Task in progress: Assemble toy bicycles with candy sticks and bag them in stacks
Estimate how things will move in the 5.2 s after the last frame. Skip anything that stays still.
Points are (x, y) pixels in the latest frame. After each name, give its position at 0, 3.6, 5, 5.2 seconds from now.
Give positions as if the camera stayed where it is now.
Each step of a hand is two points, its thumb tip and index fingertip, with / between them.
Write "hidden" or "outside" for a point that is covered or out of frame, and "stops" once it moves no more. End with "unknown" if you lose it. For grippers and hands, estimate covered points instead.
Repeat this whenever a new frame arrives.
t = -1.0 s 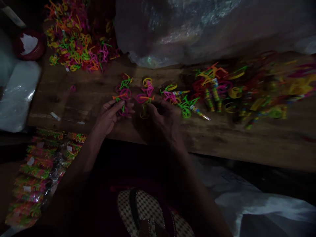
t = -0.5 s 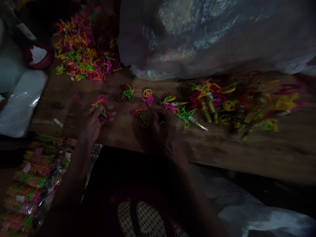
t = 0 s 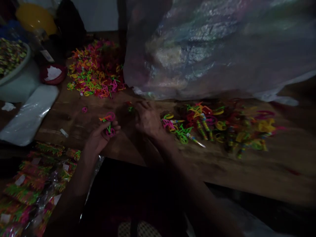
pink, orange and green toy bicycle: (108, 125) (117, 122) (117, 122) hidden
left hand: (110, 123)/(111, 120) (102, 63)/(102, 68) (113, 123)/(112, 125) (116, 131)/(118, 128)
right hand: (138, 116)/(131, 107) (131, 150)/(125, 150) (147, 129)/(142, 126) (121, 122)/(119, 125)

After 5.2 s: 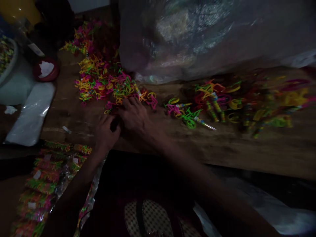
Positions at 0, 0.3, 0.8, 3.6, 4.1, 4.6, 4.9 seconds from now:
orange toy bicycle with candy stick: (143, 96) (150, 104) (162, 118) (169, 127) (167, 124) (165, 121) (164, 119)
orange and pink toy bicycle with candy stick: hidden hidden hidden hidden (69, 76) (92, 92) (122, 115)
left hand: (116, 123)/(118, 119) (114, 119)/(114, 113) (118, 114)/(119, 111) (83, 84)/(82, 83) (67, 79)/(73, 80) (93, 89)/(93, 91) (126, 117)/(120, 118)
right hand: (120, 113)/(119, 116) (120, 106)/(120, 105) (176, 124)/(175, 124) (156, 131)/(162, 122) unknown

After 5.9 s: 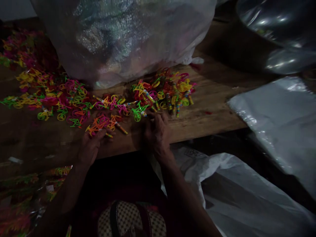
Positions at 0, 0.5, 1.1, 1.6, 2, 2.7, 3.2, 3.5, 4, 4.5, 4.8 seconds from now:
green toy bicycle with candy stick: (139, 112) (139, 111) (139, 112) (113, 120) (142, 109) (142, 116) stops
orange and pink toy bicycle with candy stick: (98, 126) (99, 126) (96, 134) (95, 120) (92, 118) (89, 129) (76, 125) (83, 129) (118, 113) (120, 113) (120, 113)
pink and yellow toy bicycles with candy sticks: (115, 103) (115, 103) (115, 103) (115, 103) (115, 103) (110, 101) (107, 99) (117, 105) (135, 106) hidden hidden
left hand: (107, 130)/(107, 127) (111, 130)/(107, 129) (107, 137)/(106, 137) (102, 125)/(98, 124) (100, 123)/(96, 123) (97, 132)/(98, 133) (85, 127)/(86, 125) (91, 133)/(88, 132) (127, 119)/(121, 116) (88, 124)/(88, 118) (84, 128)/(85, 122)
right hand: (149, 120)/(145, 115) (145, 120)/(143, 114) (142, 123)/(142, 117) (123, 126)/(121, 125) (150, 115)/(148, 111) (104, 102)/(102, 102) (97, 101)/(96, 102) (123, 100)/(129, 99) (148, 107)/(146, 106) (128, 122)/(124, 120) (112, 130)/(107, 127)

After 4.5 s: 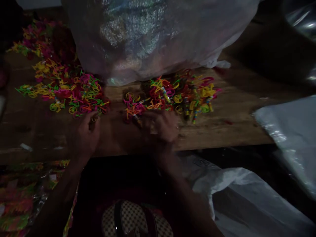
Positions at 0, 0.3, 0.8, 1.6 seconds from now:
left hand: (98, 119)/(99, 112) (93, 122)/(95, 116) (89, 124)/(86, 119) (76, 116)/(77, 112)
right hand: (143, 120)/(138, 118) (122, 127)/(117, 124) (114, 116)/(109, 112) (111, 116)/(106, 115)

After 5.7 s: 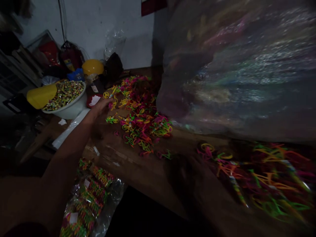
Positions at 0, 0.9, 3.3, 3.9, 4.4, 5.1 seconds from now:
yellow and green toy bicycle with candy stick: hidden hidden (130, 130) (130, 130) (122, 123) (123, 135)
right hand: (177, 160)/(174, 161) (258, 167)/(252, 167) unknown

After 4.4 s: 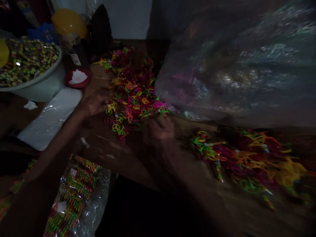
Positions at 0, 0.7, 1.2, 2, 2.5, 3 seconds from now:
yellow and green toy bicycle with candy stick: (111, 108) (117, 123) (151, 133) (179, 138) stops
magenta toy bicycle with candy stick: (159, 106) hidden hidden (262, 141) stops
left hand: (109, 104)/(103, 101) (121, 129)/(119, 128) (143, 138)/(144, 133) (126, 123)/(127, 120) (105, 105)/(104, 108) (107, 105)/(104, 105)
right hand: (144, 122)/(140, 118) (153, 119)/(148, 115) unknown

